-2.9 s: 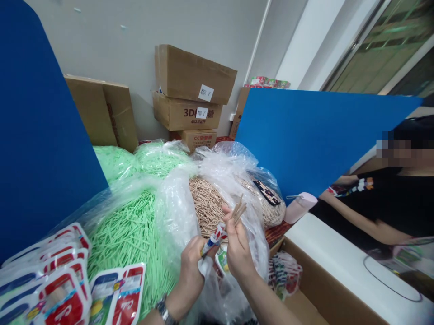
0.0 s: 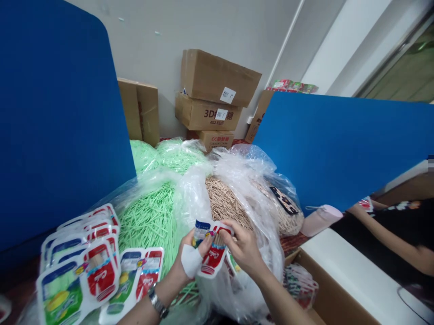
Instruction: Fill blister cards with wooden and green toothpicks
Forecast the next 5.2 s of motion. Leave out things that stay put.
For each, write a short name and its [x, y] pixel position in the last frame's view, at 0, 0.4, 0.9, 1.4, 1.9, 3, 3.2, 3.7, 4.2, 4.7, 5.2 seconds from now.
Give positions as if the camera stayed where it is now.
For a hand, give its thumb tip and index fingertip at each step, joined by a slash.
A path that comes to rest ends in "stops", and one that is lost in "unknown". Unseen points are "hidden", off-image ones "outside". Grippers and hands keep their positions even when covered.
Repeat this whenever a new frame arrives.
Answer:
green and red printed blister card: [209, 246] [175, 248] [152, 244] [164, 249] [165, 251] [157, 245] [155, 240] [152, 241] [154, 243] [155, 245] [168, 253]
bunch of green toothpicks: hidden hidden hidden hidden hidden [187, 258] [184, 252] [186, 251] [187, 283] [190, 264] [206, 222]
left hand: [210, 237]/[211, 236] [180, 253]/[174, 262] [150, 254]/[135, 264] [161, 261]/[145, 272] [163, 263]/[151, 274] [158, 254]/[143, 268] [155, 252]/[144, 265] [152, 253]/[147, 263] unknown
right hand: [224, 232]/[220, 225] [179, 239]/[189, 241] [175, 285]/[173, 283] [191, 284]/[189, 278] [189, 301]/[188, 286] [193, 270]/[192, 274] [185, 261]/[185, 271] [185, 260]/[184, 266] [193, 289]/[191, 293] [194, 274]/[192, 279] [198, 226]/[194, 226]

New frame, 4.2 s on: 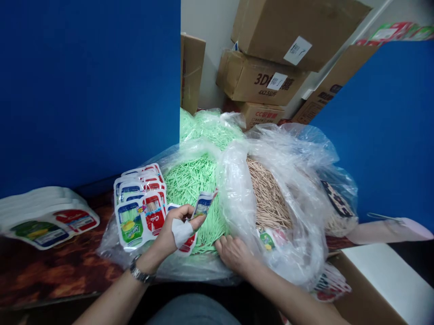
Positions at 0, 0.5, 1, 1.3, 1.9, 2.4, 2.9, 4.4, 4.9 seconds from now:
green and red printed blister card: [200, 204] [202, 206] [211, 215] [215, 215] [217, 212] [211, 226] [134, 232] [157, 217] [157, 217]
green and red printed blister card: [180, 230] [180, 230] [180, 230] [180, 230] [180, 230] [180, 230] [176, 233] [202, 226] [244, 234]
bunch of green toothpicks: [218, 242] [226, 229] [264, 198] [260, 197] [223, 207] [202, 216] hidden hidden hidden
right hand: [224, 248]/[221, 250] [229, 238]/[227, 241] [256, 200]/[246, 199] [246, 197]/[232, 201] [231, 205]/[233, 182] [225, 201]/[222, 193] [193, 224]/[195, 216] [213, 208]/[210, 212] [234, 225]/[234, 231]

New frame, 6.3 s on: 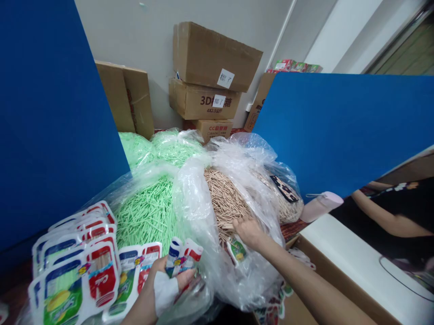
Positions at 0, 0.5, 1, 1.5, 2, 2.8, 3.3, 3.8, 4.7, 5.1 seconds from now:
green and red printed blister card: [183, 258] [201, 252] [216, 243] [228, 235] [236, 229] [233, 215] [219, 250] [207, 249] [206, 269] [187, 324]
bunch of wooden toothpicks: [235, 219] [240, 216] [250, 204] [254, 204] [259, 204] [237, 209] hidden hidden hidden hidden
left hand: [195, 269]/[187, 275] [211, 261]/[204, 266] [227, 253]/[217, 261] [231, 241]/[229, 241] [236, 233]/[238, 238] [235, 224]/[232, 225] [221, 255]/[219, 258] [214, 258]/[208, 268] unknown
right hand: [239, 227]/[236, 229] [238, 217]/[238, 227] [247, 208]/[239, 209] unknown

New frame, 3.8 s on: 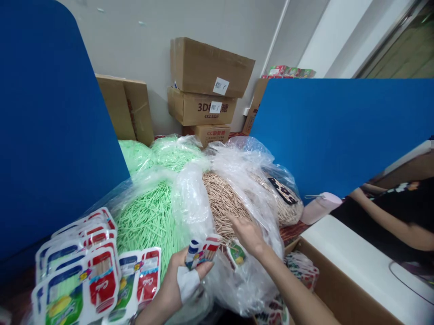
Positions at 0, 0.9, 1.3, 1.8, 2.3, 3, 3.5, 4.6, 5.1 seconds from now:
green and red printed blister card: [202, 252] [197, 270] [182, 315] outside outside outside outside [138, 316] [144, 309]
right hand: [235, 226]/[227, 219] [214, 246]/[209, 242] [202, 276]/[195, 263] outside [138, 320]/[132, 311] [210, 262]/[209, 266] [210, 260]/[210, 263] [188, 277]/[178, 278] [186, 280]/[183, 278]

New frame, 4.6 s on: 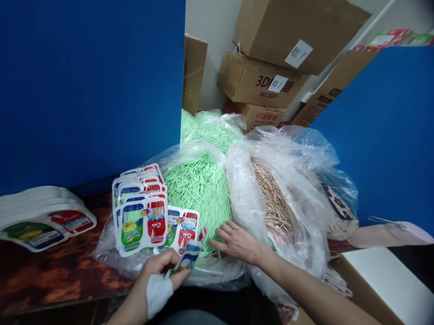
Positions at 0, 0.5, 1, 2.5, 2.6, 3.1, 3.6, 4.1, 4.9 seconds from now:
green and red printed blister card: [189, 256] [192, 253] [187, 235] hidden hidden [196, 196] [180, 203] [182, 218] [192, 230]
bunch of green toothpicks: hidden hidden [215, 237] [206, 245] [205, 244] [224, 219] [222, 205] [225, 207] [217, 192]
left hand: [185, 269]/[171, 276] [188, 267]/[177, 274] [186, 247]/[183, 251] unknown
right hand: [222, 243]/[212, 240] [219, 244]/[215, 241] [218, 235]/[217, 236] [206, 253]/[208, 262] [206, 254]/[208, 262] [231, 204]/[222, 210] [222, 210]/[222, 213] [224, 208]/[224, 213] [216, 195]/[219, 195]

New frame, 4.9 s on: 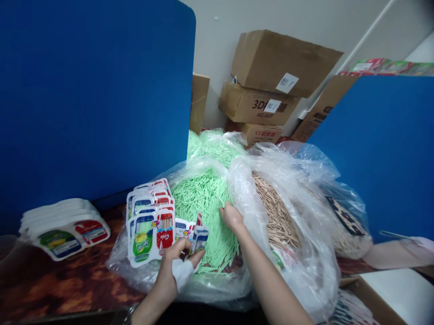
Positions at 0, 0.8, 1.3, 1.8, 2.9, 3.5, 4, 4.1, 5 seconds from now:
green and red printed blister card: [199, 239] [202, 239] [205, 234] [197, 236] [206, 266] [205, 258] [193, 272] [197, 271] [202, 259]
bunch of green toothpicks: [222, 206] [242, 211] [210, 233] hidden hidden hidden hidden hidden hidden
single green toothpick: hidden hidden hidden hidden [237, 236] [236, 264] [208, 264] hidden hidden
left hand: [200, 252]/[186, 259] [203, 255]/[196, 265] [203, 252]/[200, 258] [197, 252]/[197, 248] [191, 289]/[202, 273] [196, 279]/[204, 272] [199, 278]/[202, 270] [199, 276]/[202, 269] [193, 268]/[198, 263]
right hand: [221, 209]/[224, 208] [246, 204]/[237, 205] [215, 234]/[214, 211] [231, 225]/[224, 211] [237, 243]/[240, 223] [233, 271]/[256, 253] [209, 283]/[200, 262] [213, 274]/[202, 264] [221, 245]/[220, 218]

